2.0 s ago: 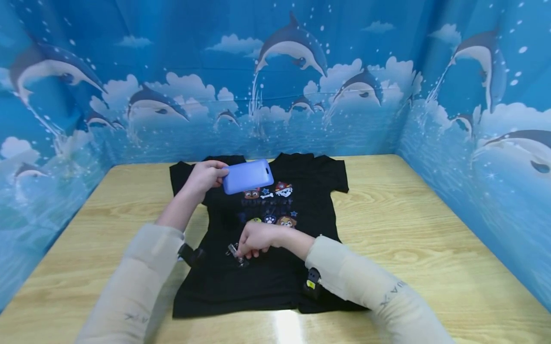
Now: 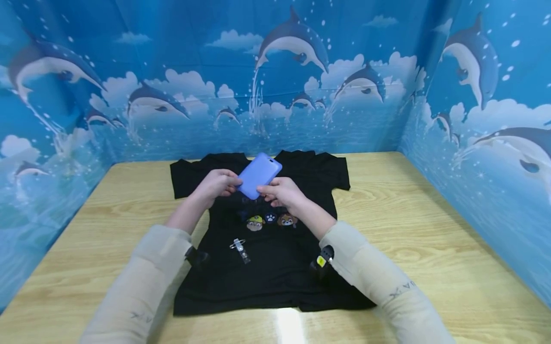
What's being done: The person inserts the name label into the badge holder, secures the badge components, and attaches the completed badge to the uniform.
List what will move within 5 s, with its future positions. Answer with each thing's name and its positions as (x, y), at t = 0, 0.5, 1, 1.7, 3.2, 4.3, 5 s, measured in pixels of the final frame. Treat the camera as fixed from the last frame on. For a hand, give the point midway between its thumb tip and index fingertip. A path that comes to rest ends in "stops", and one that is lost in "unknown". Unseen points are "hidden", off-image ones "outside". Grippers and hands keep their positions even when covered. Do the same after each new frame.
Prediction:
blue badge holder frame with clear window: (259, 176) (258, 183) (259, 201) (260, 198) (264, 188) stops
blue badge holder back plate: (258, 176) (258, 184) (259, 202) (260, 198) (264, 188) stops
right hand: (259, 190) (265, 194) (268, 205) (270, 192) (280, 186) stops

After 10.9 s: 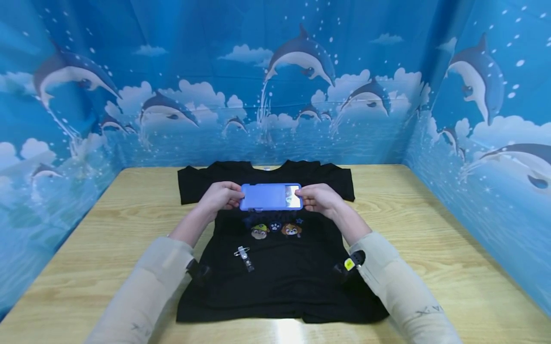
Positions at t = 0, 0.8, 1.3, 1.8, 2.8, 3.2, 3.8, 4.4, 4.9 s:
blue badge holder frame with clear window: (279, 197) (281, 197) (280, 197) (282, 196) (286, 197) (289, 198) (293, 199) stops
blue badge holder back plate: (263, 197) (263, 197) (261, 197) (261, 196) (257, 197) (254, 198) (243, 202) (229, 220) (228, 225)
left hand: (243, 193) (242, 193) (241, 193) (241, 193) (237, 193) (234, 195) (221, 198) (210, 214) (207, 220)
right hand: (295, 194) (296, 194) (296, 194) (297, 194) (302, 194) (303, 195) (307, 196) stops

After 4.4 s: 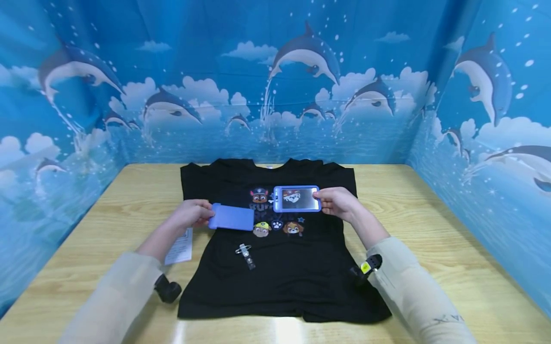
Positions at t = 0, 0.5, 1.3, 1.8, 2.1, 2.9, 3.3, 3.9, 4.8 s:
white printed name card: (180, 247) (180, 247) (180, 247) (180, 247) (179, 244) (182, 239) (184, 230) (190, 219) (219, 189)
left hand: (213, 211) (209, 217) (181, 225) (176, 234) (173, 236) (172, 232) (172, 219) (176, 207) (201, 189)

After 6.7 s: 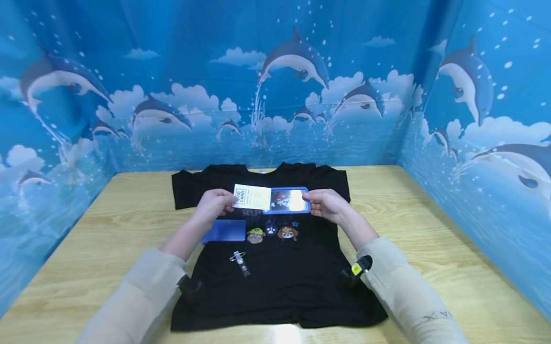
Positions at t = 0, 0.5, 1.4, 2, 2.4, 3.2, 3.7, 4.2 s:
white printed name card: (252, 197) (252, 200) (259, 199) (265, 201) (268, 200) (274, 200) (276, 200) (279, 201)
left hand: (235, 200) (235, 202) (242, 203) (248, 204) (251, 204) (256, 206) stops

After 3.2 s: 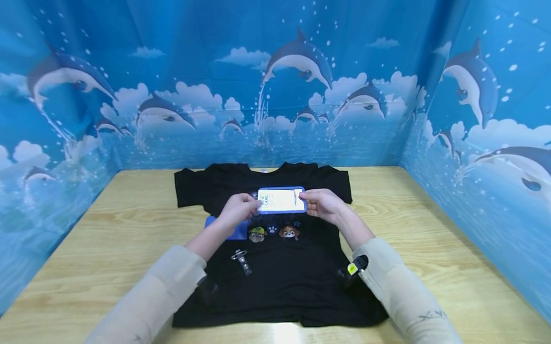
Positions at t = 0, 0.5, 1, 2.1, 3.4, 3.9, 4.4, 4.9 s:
white printed name card: (276, 200) (278, 200) (281, 200) (283, 201) (285, 199) (288, 200) stops
left hand: (259, 205) (260, 205) (261, 207) (263, 207) (256, 201) (237, 199) (217, 205) (207, 212)

